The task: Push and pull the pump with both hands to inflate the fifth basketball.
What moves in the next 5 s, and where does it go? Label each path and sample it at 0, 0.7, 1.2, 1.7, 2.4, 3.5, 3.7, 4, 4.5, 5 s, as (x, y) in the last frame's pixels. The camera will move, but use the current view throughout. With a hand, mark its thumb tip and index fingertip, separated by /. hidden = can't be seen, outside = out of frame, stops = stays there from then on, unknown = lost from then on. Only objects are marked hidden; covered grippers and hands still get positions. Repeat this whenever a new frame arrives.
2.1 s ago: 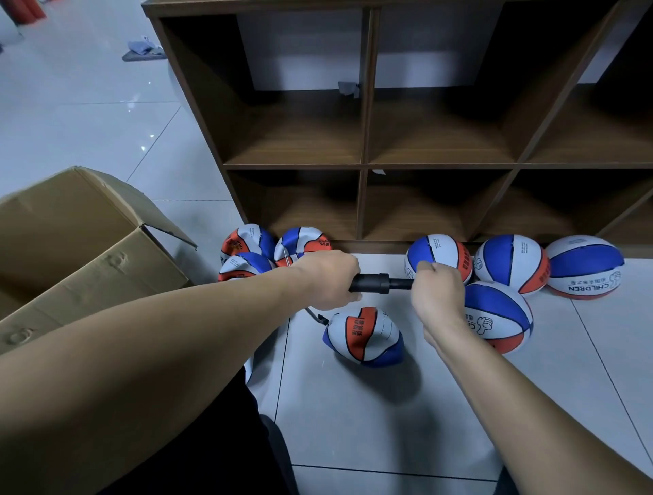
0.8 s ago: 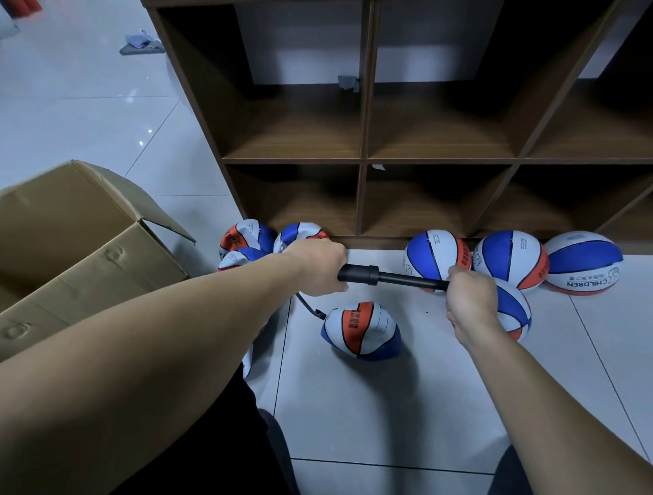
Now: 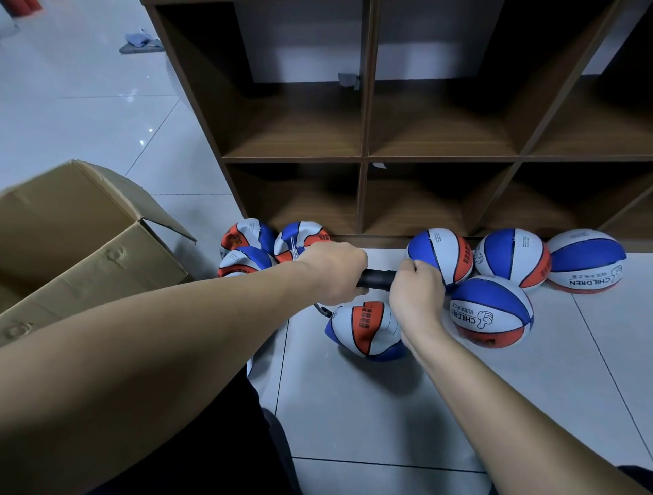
left hand: (364, 283)/(351, 280) (352, 284)/(343, 278) (351, 282)/(340, 277) (362, 285)/(348, 279) (349, 283)/(337, 278) (362, 283)/(347, 279) (363, 288)/(347, 285) (353, 284)/(342, 279) (348, 274)/(334, 269) (362, 276)/(346, 274)
right hand: (414, 263)/(406, 283) (430, 278)/(445, 284) (442, 278)/(451, 285) (412, 268)/(411, 283) (423, 265)/(422, 282) (406, 271)/(403, 287) (405, 272)/(404, 286) (421, 278)/(428, 291) (440, 275)/(445, 286) (410, 261)/(406, 278)

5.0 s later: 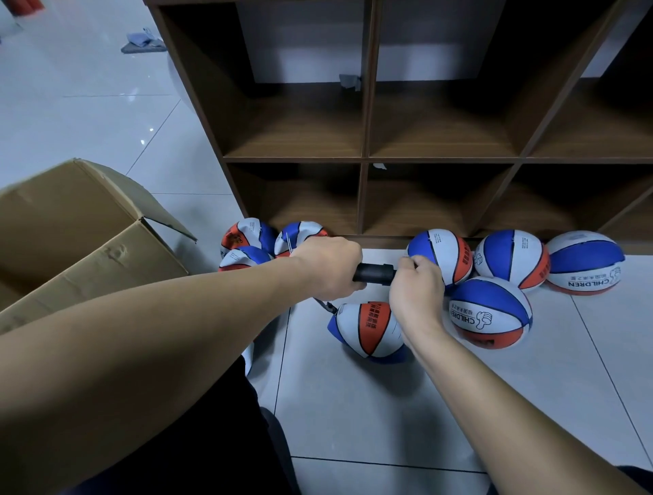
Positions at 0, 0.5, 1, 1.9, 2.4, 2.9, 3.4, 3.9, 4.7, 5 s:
left hand: (362, 276)/(345, 274) (360, 282)/(348, 278) (344, 278)/(332, 275) (361, 281)/(348, 279) (345, 274)/(333, 270) (351, 275)/(339, 274) (363, 278)/(350, 276) (344, 274)/(332, 273) (363, 272)/(351, 272) (367, 274)/(352, 275)
right hand: (409, 262)/(406, 278) (418, 273)/(422, 286) (448, 277)/(455, 283) (406, 262)/(404, 279) (450, 269)/(459, 277) (431, 269)/(433, 280) (410, 265)/(408, 282) (441, 273)/(453, 283) (416, 260)/(410, 276) (413, 258)/(410, 277)

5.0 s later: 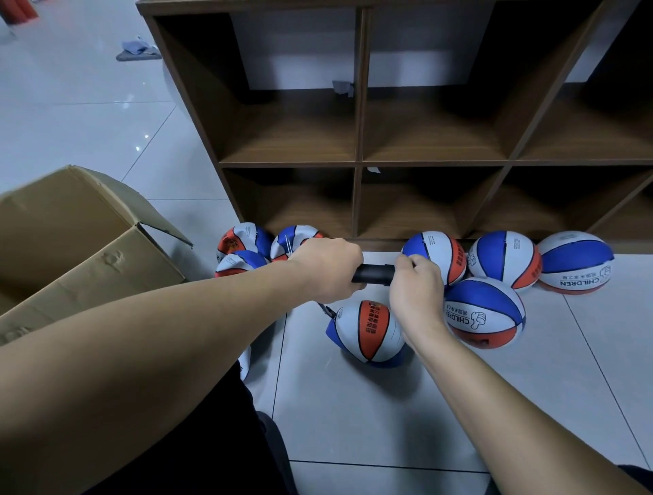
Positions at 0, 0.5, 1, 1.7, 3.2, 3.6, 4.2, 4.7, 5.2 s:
black hand pump: (369, 274) (356, 272) (363, 282) (373, 281) (371, 283) (360, 278) (368, 283) (374, 284) (360, 274)
left hand: (362, 276)/(347, 277) (335, 277)/(321, 277) (351, 284)/(339, 284) (360, 288)/(349, 284) (358, 287)/(346, 284) (337, 284)/(326, 280) (355, 285)/(344, 280) (362, 288)/(350, 283) (338, 282)/(327, 277)
right hand: (406, 259)/(404, 277) (442, 275)/(450, 284) (418, 274)/(417, 288) (404, 267)/(406, 283) (401, 269)/(403, 286) (440, 282)/(449, 287) (420, 283)/(426, 291) (403, 280)/(403, 286) (438, 285)/(442, 286)

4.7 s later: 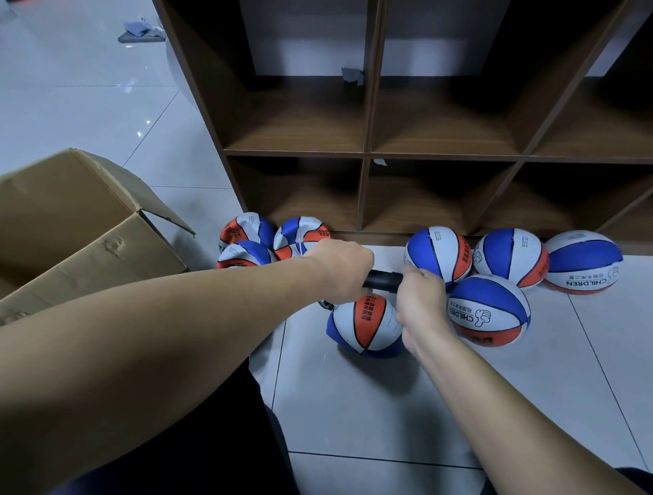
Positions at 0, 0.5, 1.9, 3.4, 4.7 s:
black hand pump: (380, 280) (365, 269) (366, 273) (364, 275) (373, 274)
left hand: (368, 283)/(356, 278) (342, 276)/(332, 271) (346, 279)/(334, 275) (343, 281)/(331, 277) (361, 279)/(349, 276)
right hand: (410, 276)/(409, 282) (444, 282)/(449, 283) (433, 280)/(445, 285) (432, 282)/(446, 288) (411, 265)/(410, 284)

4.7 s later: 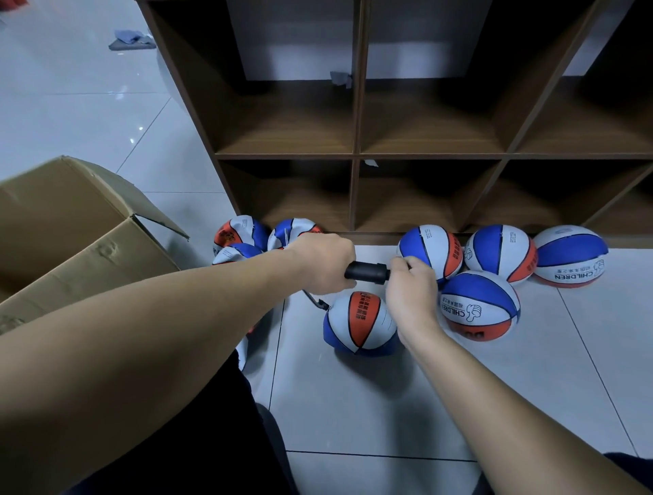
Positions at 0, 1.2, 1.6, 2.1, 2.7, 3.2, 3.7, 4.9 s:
left hand: (353, 277)/(340, 274) (361, 272)/(344, 271) (355, 275)/(338, 271) (342, 271)/(328, 267) (356, 277)/(342, 275) (335, 274)/(322, 271) (353, 276)/(339, 272) (344, 277)/(331, 274)
right hand: (400, 261)/(400, 279) (403, 244)/(397, 266) (409, 251)/(409, 269) (432, 264)/(432, 277) (399, 261)/(395, 278) (429, 269)/(438, 277) (424, 264)/(424, 276) (432, 274)/(437, 285)

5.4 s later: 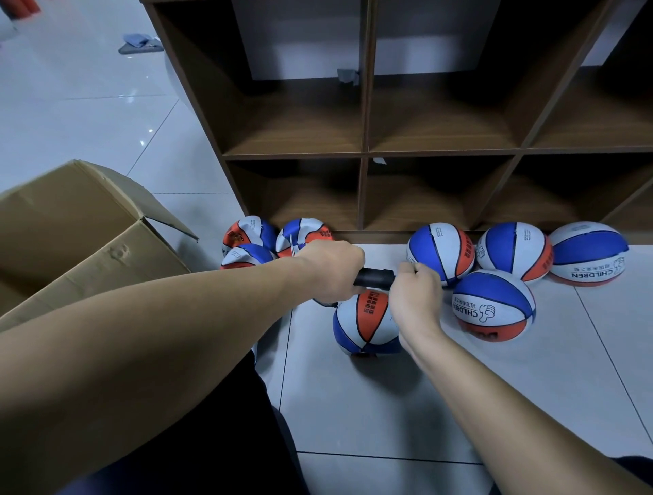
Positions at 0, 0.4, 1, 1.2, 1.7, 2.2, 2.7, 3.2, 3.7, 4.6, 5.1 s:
left hand: (360, 281)/(348, 276) (365, 285)/(349, 282) (349, 276)/(338, 271) (354, 275)/(342, 273) (358, 280)/(349, 278) (346, 277)/(334, 275) (352, 285)/(340, 283) (354, 281)/(340, 281) (345, 277)/(334, 276) (358, 280)/(344, 279) (357, 273)/(345, 272)
right hand: (411, 269)/(406, 284) (407, 266)/(408, 282) (450, 270)/(453, 283) (434, 267)/(436, 279) (407, 264)/(401, 279) (438, 273)/(449, 282) (426, 278)/(422, 289) (401, 273)/(398, 286) (439, 277)/(449, 286) (403, 268)/(400, 283) (421, 260)/(427, 271)

